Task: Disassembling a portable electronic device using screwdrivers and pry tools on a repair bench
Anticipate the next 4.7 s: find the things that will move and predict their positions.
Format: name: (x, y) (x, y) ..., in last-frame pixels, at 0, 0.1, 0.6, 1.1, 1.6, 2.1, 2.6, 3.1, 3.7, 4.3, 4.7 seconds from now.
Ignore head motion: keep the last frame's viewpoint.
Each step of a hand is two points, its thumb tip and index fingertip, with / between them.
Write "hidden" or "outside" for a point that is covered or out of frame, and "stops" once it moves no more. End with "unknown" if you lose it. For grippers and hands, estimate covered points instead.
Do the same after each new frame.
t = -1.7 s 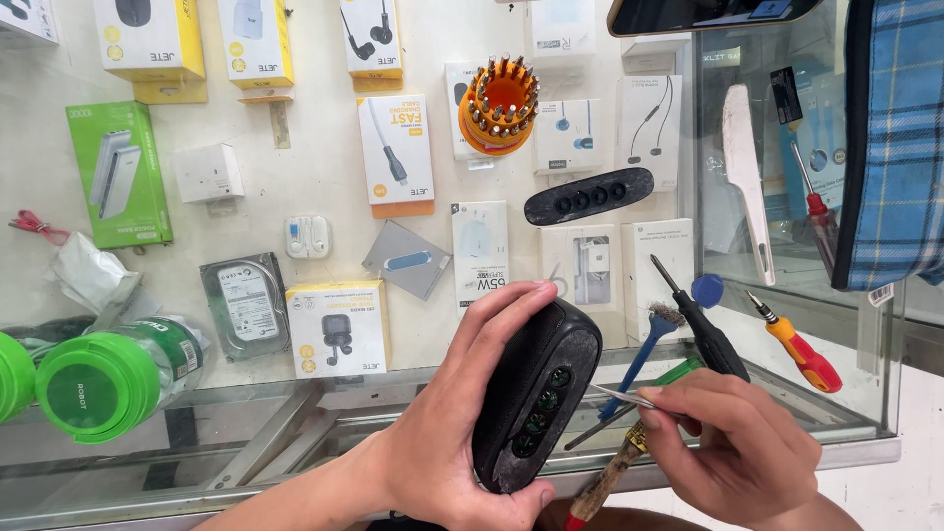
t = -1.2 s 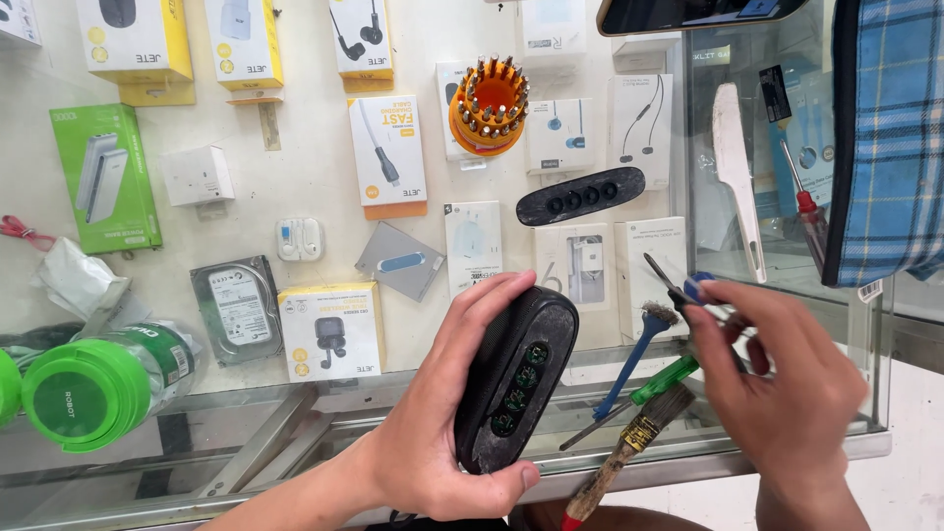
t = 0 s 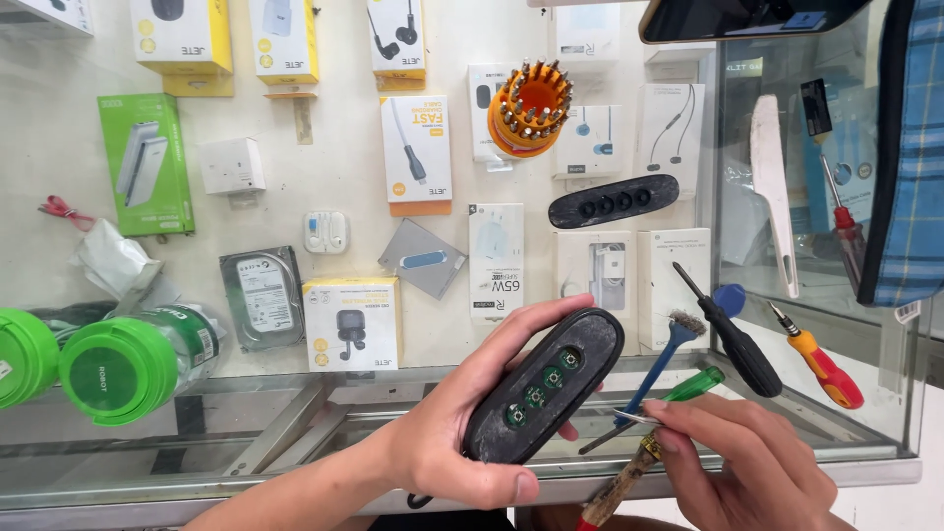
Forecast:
black portable speaker: (544, 386) (538, 380) (545, 400) (554, 424) (553, 413) (553, 410) (541, 386) (529, 387) (506, 350) (561, 374) (581, 389)
metal tweezers: (649, 422) (646, 424) (646, 445) (645, 454) (643, 449) (645, 430) (669, 412) (672, 368) (681, 358) stops
red and yellow screwdriver: (819, 358) (819, 358) (819, 358) (819, 358) (819, 358) (819, 358) (819, 358) (819, 358) (819, 358) (856, 368) (743, 459)
left hand: (534, 481)/(588, 302) (523, 470)/(585, 302) (521, 492)/(599, 322) (531, 516)/(603, 334) (525, 505)/(599, 332) (522, 418)/(600, 333) (509, 397)/(578, 304) (491, 408)/(567, 297) (452, 328)/(534, 291) (543, 455)/(586, 323) (557, 455)/(613, 342)
right hand: (665, 418)/(663, 401) (664, 418)/(660, 408) (663, 443)/(661, 421) (661, 447)/(658, 426) (663, 446)/(659, 426) (657, 435)/(640, 409) (699, 395)/(678, 366) (699, 358)/(679, 343) (867, 321)/(836, 320) (847, 368)/(847, 344) (692, 458)/(675, 428)

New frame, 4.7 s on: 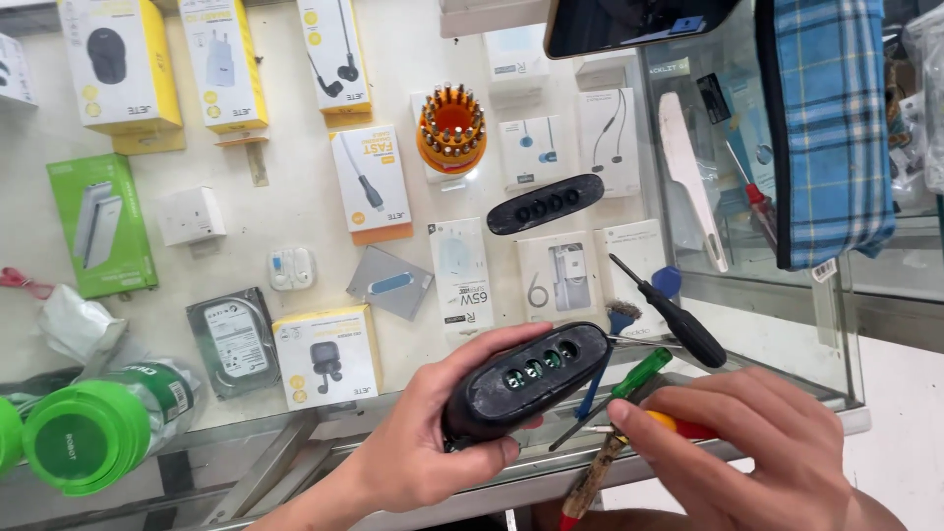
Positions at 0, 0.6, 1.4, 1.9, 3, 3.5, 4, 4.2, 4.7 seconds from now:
black portable speaker: (527, 382) (526, 392) (518, 389) (512, 401) (510, 421) (531, 409) (523, 403) stops
red and yellow screwdriver: (671, 423) (629, 417) (590, 413) (593, 387) (598, 411) (628, 428) (671, 432) (689, 434) (692, 418)
left hand: (510, 448)/(551, 334) (513, 455)/(547, 339) (523, 438)/(517, 346) (522, 445)/(525, 356) (509, 455)/(534, 370) (512, 443)/(531, 371) (510, 428)/(521, 363) (514, 429)/(524, 367) (505, 421)/(524, 360)
right hand: (632, 431)/(614, 405) (595, 427)/(585, 402) (594, 418)/(567, 397) (555, 398)/(593, 409) (555, 409)/(588, 426) (581, 454)/(575, 426) (638, 439)/(620, 408) stops

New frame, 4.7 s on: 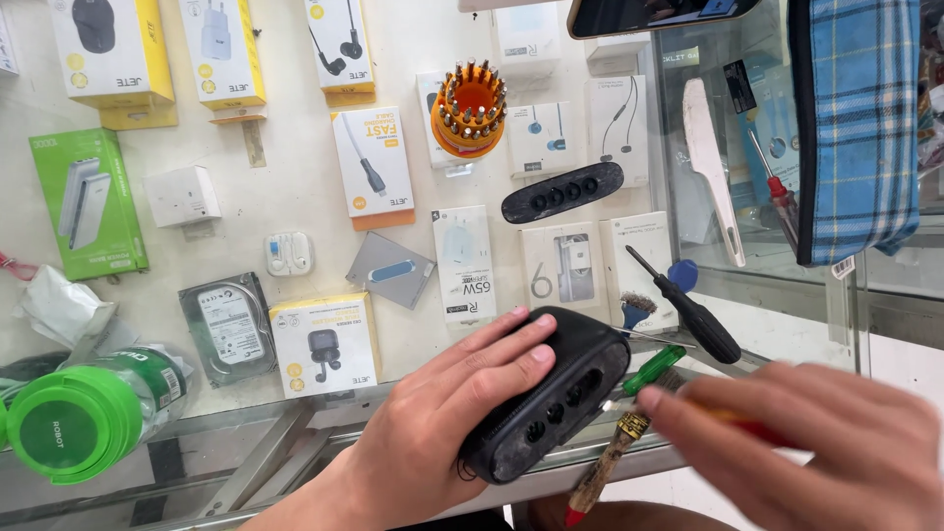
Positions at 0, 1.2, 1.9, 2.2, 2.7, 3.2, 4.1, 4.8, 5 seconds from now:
black portable speaker: (549, 395) (516, 330) (542, 343) (546, 341) (537, 354) (538, 357) (533, 356) (533, 364) (535, 365)
metal tweezers: (646, 338) (617, 330) (659, 338) (640, 356) (637, 356) (642, 365) (627, 351) (631, 369) (632, 364)
red and yellow screwdriver: (723, 419) (706, 287) stops
left hand: (526, 419)/(547, 356) (532, 356)/(487, 286) (519, 453)/(518, 272) (552, 426)/(529, 261) (545, 427)/(533, 271) (551, 423)/(529, 264) (550, 424)/(525, 269) (546, 431)/(530, 272) (550, 426)/(532, 276)
right hand: (666, 433)/(642, 404) (614, 334)/(617, 320) (680, 343)/(679, 329) (668, 356)/(658, 344) (663, 352)/(639, 348) (685, 388)/(633, 364) (650, 340)/(626, 341) (623, 487)/(618, 357) (666, 372)/(619, 359)

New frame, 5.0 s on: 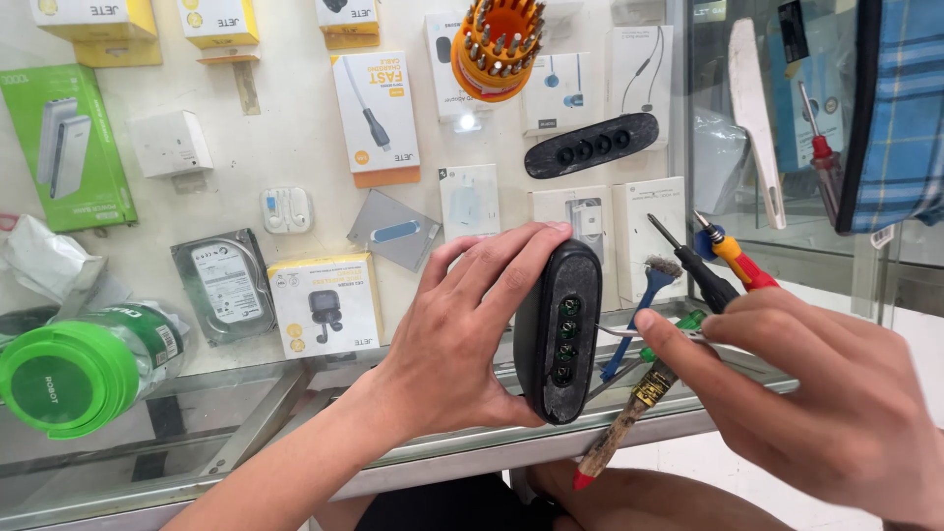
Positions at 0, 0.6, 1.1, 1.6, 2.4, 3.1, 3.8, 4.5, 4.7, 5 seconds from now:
black portable speaker: (558, 332) (554, 332) (555, 335) (550, 324) (561, 329) (551, 340) (545, 337) stops
metal tweezers: (671, 333) (646, 322) (675, 337) (739, 215) (746, 201) stops
red and yellow screwdriver: (739, 261) (739, 261) (739, 261) (739, 261) (761, 272) (696, 371) (666, 360) (655, 329) (660, 326) (666, 325)
left hand: (569, 395)/(560, 236) (575, 391)/(555, 236) (583, 416)/(552, 239) (575, 398)/(534, 231) (589, 389)/(546, 240) (587, 397)/(542, 252) (557, 399)/(536, 254) (548, 402)/(537, 247) (547, 405)/(536, 247) (552, 409)/(536, 246)
right hand: (702, 343)/(652, 328) (649, 322)/(633, 313) (693, 329)/(654, 323) (752, 209)/(734, 194) (757, 263)/(739, 235) (646, 408)/(638, 350) (592, 432)/(630, 336) (642, 335)/(618, 322) (630, 325)/(619, 324) (630, 329)/(620, 327)

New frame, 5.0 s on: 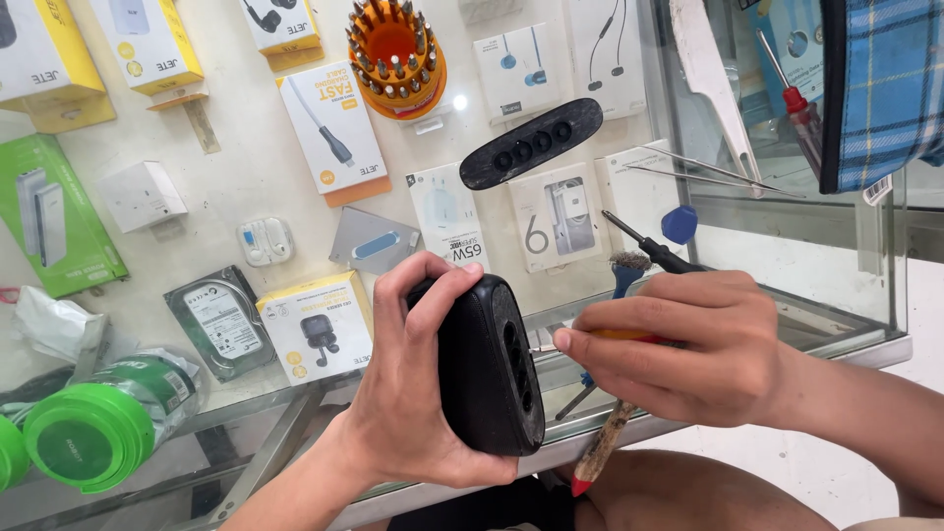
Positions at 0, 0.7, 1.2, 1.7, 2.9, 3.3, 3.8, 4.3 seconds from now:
black portable speaker: (490, 363) (491, 372) (490, 383) (480, 403) (499, 398) (497, 397) (493, 395) (476, 460)
red and yellow screwdriver: (622, 335) (624, 350) (617, 366) (605, 381) (613, 386) (620, 379) (614, 384) (661, 403)
left hand: (518, 433)/(468, 271) (534, 456)/(465, 278) (536, 490)/(460, 283) (526, 518)/(449, 294) (543, 506)/(480, 297) (544, 507)/(475, 292) (541, 508)/(471, 290) outside/(541, 339)
right hand: (578, 349)/(570, 346) (583, 361)/(567, 358) (567, 370)/(569, 354) (552, 389)/(566, 383) (562, 390)/(570, 389) (561, 386)/(561, 378) (558, 389)/(559, 376) outside/(557, 434)

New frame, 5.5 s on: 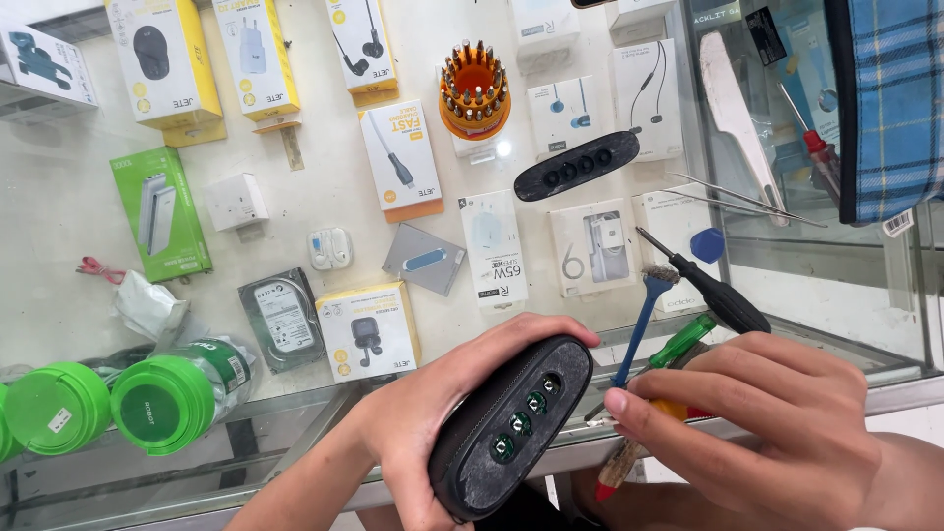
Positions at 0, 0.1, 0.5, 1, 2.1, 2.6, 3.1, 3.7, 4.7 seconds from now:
black portable speaker: (512, 428) (514, 431) (514, 432) (513, 434) (508, 409) (517, 399) (518, 392) (523, 401) (526, 386)
red and yellow screwdriver: (671, 410) (672, 413) (679, 415) (676, 412) (674, 390) (665, 362) (679, 395) (682, 409) (653, 416)
left hand: (463, 522)/(589, 337) (460, 530)/(585, 337) outside/(586, 340) outside/(589, 348) (460, 503)/(582, 322) (470, 491)/(578, 314) (464, 493)/(577, 305) (486, 499)/(580, 312) (514, 485)/(572, 290)
right hand: (577, 493)/(610, 405) (583, 498)/(614, 409) (590, 491)/(621, 412) (622, 459)/(611, 411) (643, 388)/(619, 387) (648, 372)/(639, 346) (638, 389)/(626, 381) (604, 472)/(626, 394) (654, 419)/(614, 376)

